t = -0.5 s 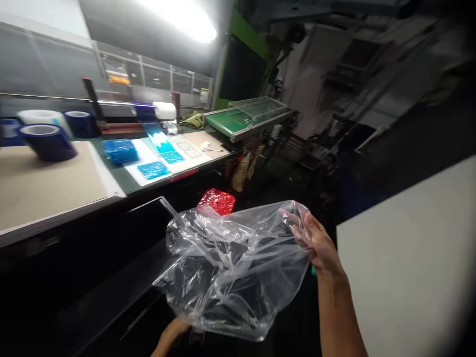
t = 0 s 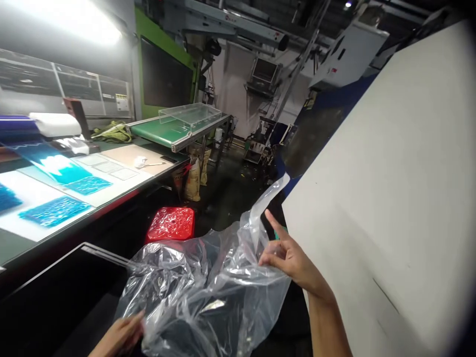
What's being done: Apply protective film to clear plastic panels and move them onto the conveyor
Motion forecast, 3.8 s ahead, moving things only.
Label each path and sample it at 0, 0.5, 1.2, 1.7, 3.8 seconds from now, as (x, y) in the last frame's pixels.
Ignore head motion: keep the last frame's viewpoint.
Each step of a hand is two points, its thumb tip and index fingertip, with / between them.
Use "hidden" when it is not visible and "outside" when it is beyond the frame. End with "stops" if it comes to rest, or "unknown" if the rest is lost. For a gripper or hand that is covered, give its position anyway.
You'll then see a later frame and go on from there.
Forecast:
large clear plastic bag: (208, 293) (226, 306) (225, 309) (219, 311) (233, 263)
right hand: (260, 253)/(264, 214) (288, 278)/(281, 275) (293, 273)/(293, 269) unknown

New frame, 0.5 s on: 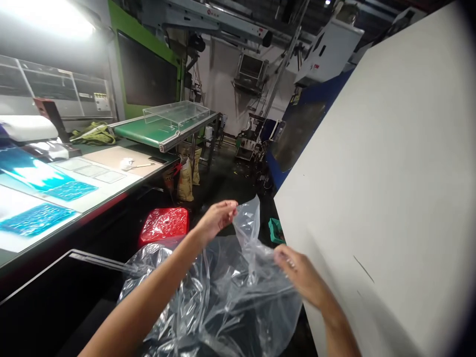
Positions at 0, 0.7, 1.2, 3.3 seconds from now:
large clear plastic bag: (219, 293) (221, 299) (215, 303) (224, 254)
right hand: (275, 261)/(269, 260) (281, 258)/(282, 256) unknown

